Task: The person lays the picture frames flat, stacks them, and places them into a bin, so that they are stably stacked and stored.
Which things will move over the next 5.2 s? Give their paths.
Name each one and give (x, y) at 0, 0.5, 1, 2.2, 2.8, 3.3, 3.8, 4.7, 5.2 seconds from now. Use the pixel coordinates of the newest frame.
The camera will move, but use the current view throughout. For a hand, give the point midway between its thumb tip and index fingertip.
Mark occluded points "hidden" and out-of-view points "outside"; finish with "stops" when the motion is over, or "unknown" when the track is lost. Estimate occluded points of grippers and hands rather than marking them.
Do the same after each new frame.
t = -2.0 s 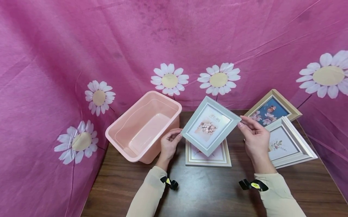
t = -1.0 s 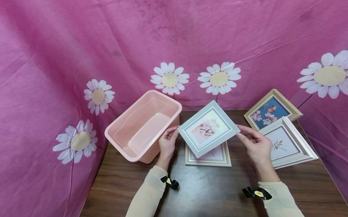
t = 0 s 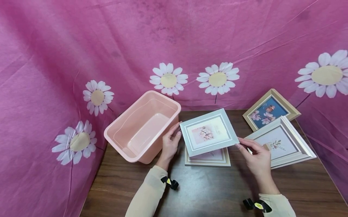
light gray picture frame with pink flower print: (208, 133) (208, 136) (209, 141) (207, 147) stops
left hand: (183, 129) (186, 128) (189, 130) (190, 135) (189, 136) (189, 136) (187, 135) (190, 132) (197, 134)
right hand: (243, 143) (240, 152) (239, 159) (236, 165) (236, 165) (235, 165) (236, 164) (256, 157) (276, 154)

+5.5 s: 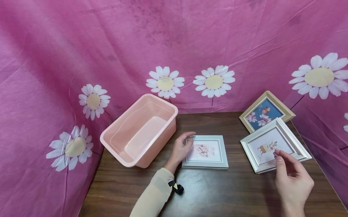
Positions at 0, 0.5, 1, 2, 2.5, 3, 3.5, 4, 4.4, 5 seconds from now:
white picture frame with deer print: (273, 146) (273, 146) (273, 146) (273, 146) (273, 146) (275, 148) (274, 147) (269, 144) (260, 141) (245, 139)
left hand: (198, 137) (204, 138) (212, 141) (223, 143) (224, 142) (221, 141) (220, 141) (219, 140) (219, 139) (217, 135)
right hand: (287, 155) (303, 158) (320, 160) (318, 158) (310, 159) (313, 158) (315, 157) (311, 153) (302, 148) (284, 143)

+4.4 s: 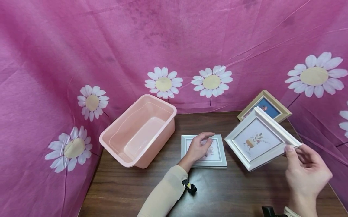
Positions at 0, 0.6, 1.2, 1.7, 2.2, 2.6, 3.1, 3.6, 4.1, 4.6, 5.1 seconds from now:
white picture frame with deer print: (258, 139) (243, 137) (234, 139) (229, 140) (224, 140) (223, 140) (221, 142) (222, 142) (224, 142) (226, 140) (227, 142)
left hand: (217, 138) (215, 134) (211, 130) (210, 129) (206, 131) (206, 132) (204, 130) (205, 132) (206, 134) (206, 138) (205, 143)
right hand: (298, 145) (281, 141) (272, 139) (267, 138) (261, 139) (260, 139) (259, 139) (258, 140) (260, 140) (264, 138) (264, 138)

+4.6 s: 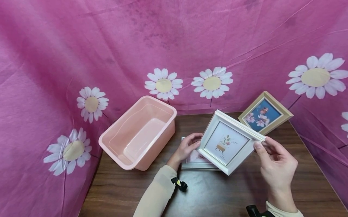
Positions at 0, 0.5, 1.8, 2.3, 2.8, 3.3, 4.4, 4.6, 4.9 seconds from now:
white picture frame with deer print: (227, 143) (228, 144) (223, 142) (221, 142) (218, 141) (215, 141) (210, 141) stops
left hand: (206, 140) (206, 145) (197, 147) (195, 146) (192, 143) (188, 141) (184, 136) stops
right hand: (265, 141) (265, 141) (260, 142) (261, 143) (257, 144) (254, 145) (246, 153) (245, 153) (244, 155)

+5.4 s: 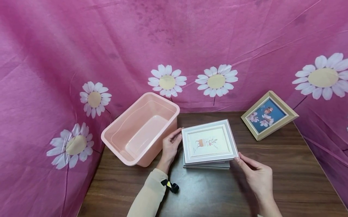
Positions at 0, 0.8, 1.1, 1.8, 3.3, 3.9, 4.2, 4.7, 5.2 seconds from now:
white picture frame with deer print: (209, 142) (207, 145) (206, 146) (205, 148) stops
left hand: (185, 133) (185, 133) (185, 134) (186, 135) (186, 134) (192, 132) (197, 133) (205, 133) (211, 134)
right hand: (243, 157) (238, 161) (236, 162) (233, 164) (241, 158) (258, 148) (266, 144) (279, 137) (291, 131)

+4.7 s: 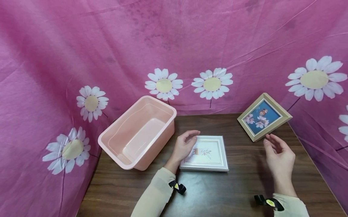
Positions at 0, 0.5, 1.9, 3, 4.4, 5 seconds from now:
tan picture frame with blue butterfly print: (263, 116) (263, 116) (263, 117) (264, 117) (238, 118) (230, 123)
left hand: (202, 136) (208, 136) (212, 138) (205, 134) (202, 129) (202, 127)
right hand: (274, 138) (285, 132) (286, 123) (291, 126) (266, 123) (260, 125)

